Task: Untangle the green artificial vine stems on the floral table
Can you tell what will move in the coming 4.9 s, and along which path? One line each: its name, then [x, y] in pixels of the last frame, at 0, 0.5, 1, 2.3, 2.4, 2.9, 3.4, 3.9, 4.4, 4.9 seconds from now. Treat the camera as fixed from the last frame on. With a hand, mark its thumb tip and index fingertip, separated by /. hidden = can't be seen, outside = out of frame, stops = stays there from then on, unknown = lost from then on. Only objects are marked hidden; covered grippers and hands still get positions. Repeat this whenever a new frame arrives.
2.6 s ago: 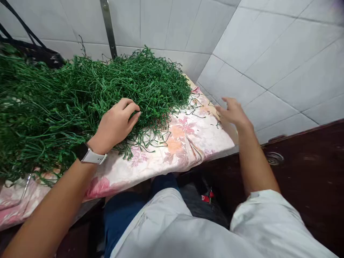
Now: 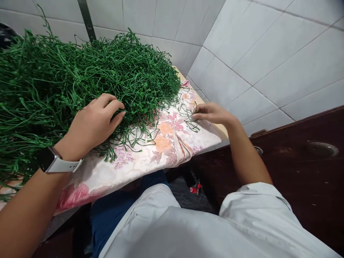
tangled clump of green vine stems: hidden hidden hidden hidden hidden [120, 106] [134, 92] [163, 72] [135, 125] [130, 136]
few loose green vine stems: [189, 120] [195, 124] stops
left hand: [121, 113]/[121, 110] [120, 113]/[122, 110] [120, 113]/[121, 111] [81, 74]/[82, 82] [84, 76]/[86, 86] [114, 101]/[112, 90] [107, 102]/[92, 69] [95, 96]/[85, 70] [122, 109]/[119, 108] [126, 122]/[115, 126]
right hand: [190, 117]/[193, 118] [180, 109]/[181, 105] [188, 103]/[190, 106] [129, 85]/[125, 85] [136, 94]/[128, 86] [116, 101]/[124, 104] [147, 70]/[148, 79] [189, 42]/[182, 60] [134, 85]/[138, 95] [129, 97]/[127, 113]

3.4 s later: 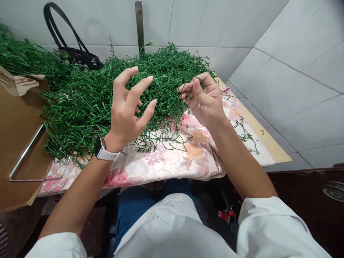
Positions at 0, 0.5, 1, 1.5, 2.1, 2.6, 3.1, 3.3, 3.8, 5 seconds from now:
tangled clump of green vine stems: [176, 99] [208, 80] [175, 129] [170, 137] [174, 142] [171, 142] [172, 141] [172, 135] [173, 136] [170, 141]
small bunch of green vine stems: hidden hidden hidden hidden hidden hidden hidden hidden [186, 101] [174, 114]
left hand: [156, 107]/[151, 81] [153, 103]/[150, 84] [167, 113]/[163, 113] [168, 125]/[157, 127] [162, 128]/[162, 128] [169, 130]/[170, 126] [167, 126]/[165, 134] [161, 121]/[163, 128] [165, 127]/[163, 121] [165, 124]/[161, 125]
right hand: [194, 80]/[190, 87] [245, 51]/[232, 67] [183, 94]/[181, 102] [177, 104]/[171, 117] [168, 132]/[171, 129] [171, 117]/[180, 123] [180, 114]/[189, 116] [203, 88]/[210, 95] [182, 92]/[182, 98] [164, 119]/[173, 122]

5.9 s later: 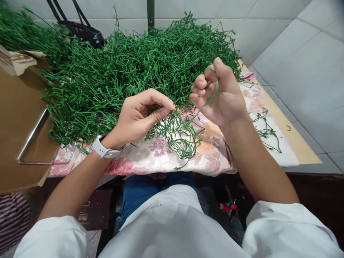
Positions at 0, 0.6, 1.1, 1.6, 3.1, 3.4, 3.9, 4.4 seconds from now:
tangled clump of green vine stems: [180, 133] [180, 134] [178, 133] [165, 134] [156, 131] [154, 131] [155, 132] [149, 134]
small bunch of green vine stems: [213, 86] [211, 92] [202, 102] [201, 99] [186, 103] [183, 106] [182, 108] [206, 87]
left hand: [177, 113]/[171, 111] [175, 113]/[174, 112] [174, 112]/[171, 112] [173, 121]/[171, 108] [175, 106]/[166, 108] [180, 107]/[167, 116] [179, 104]/[167, 117] [161, 97]/[155, 111]
right hand: [212, 58]/[212, 82] [187, 95]/[192, 96] [176, 102]/[175, 105] [179, 105]/[181, 104] [169, 104]/[175, 109] [169, 105]/[175, 110] [169, 106]/[174, 113] [193, 84]/[200, 98]

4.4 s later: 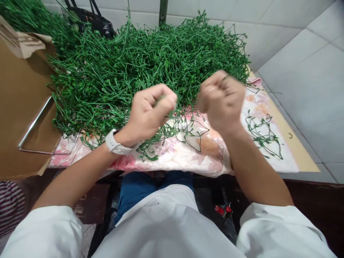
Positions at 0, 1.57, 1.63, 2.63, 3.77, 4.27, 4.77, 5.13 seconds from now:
tangled clump of green vine stems: [159, 129] hidden [148, 125] [159, 123] [163, 123] [156, 123] [161, 122] [162, 123]
small bunch of green vine stems: [219, 86] outside outside hidden [275, 134] stops
right hand: [208, 81]/[212, 97] [336, 51]/[317, 76] outside [198, 118]/[190, 111] [197, 87]/[194, 97] [193, 101]/[201, 67] [185, 96]/[184, 97] [183, 102]/[183, 93]

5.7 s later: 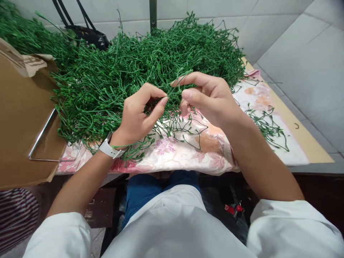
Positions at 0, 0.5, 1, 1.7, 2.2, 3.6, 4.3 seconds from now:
tangled clump of green vine stems: [157, 128] [157, 129] [152, 125] [156, 129] [150, 128] [145, 127] [153, 130]
small bunch of green vine stems: hidden [189, 86] [210, 70] [202, 88] [228, 74] [207, 88] [190, 100]
left hand: [168, 100]/[166, 102] [172, 105]/[166, 110] [167, 96]/[159, 100] [173, 102]/[166, 105] [165, 92]/[159, 97] [159, 85]/[150, 100] [173, 96]/[163, 102]
right hand: [180, 96]/[174, 90] [178, 104]/[182, 99] [200, 77]/[202, 79] [176, 100]/[180, 106] [218, 60]/[229, 87] [179, 96]/[184, 105] [177, 108]/[168, 104]

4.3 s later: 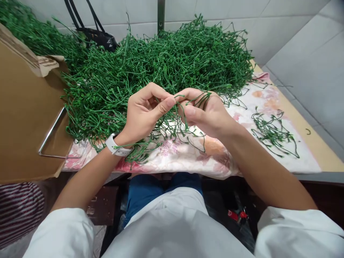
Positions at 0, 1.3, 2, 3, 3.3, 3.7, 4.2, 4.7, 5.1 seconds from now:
tangled clump of green vine stems: [159, 130] [164, 133] [166, 125] [162, 128] [165, 128] [165, 128] [162, 128] [161, 130] [159, 132]
small bunch of green vine stems: [198, 102] [219, 93] [227, 83] [209, 97] [203, 96] [204, 93] [218, 84] [209, 100] [216, 95]
left hand: [180, 97]/[170, 104] [211, 108]/[190, 113] [181, 80]/[173, 90] [187, 97]/[181, 100] [186, 98]/[180, 99] [185, 92]/[175, 103] [188, 89]/[174, 97] [184, 91]/[176, 99] [183, 90]/[171, 99]
right hand: [184, 110]/[174, 106] [197, 101]/[201, 104] [202, 76]/[189, 93] [188, 98]/[190, 115] [182, 100]/[189, 108] [181, 92]/[191, 96] [199, 72]/[205, 86] [172, 113]/[181, 111] [184, 95]/[193, 101]

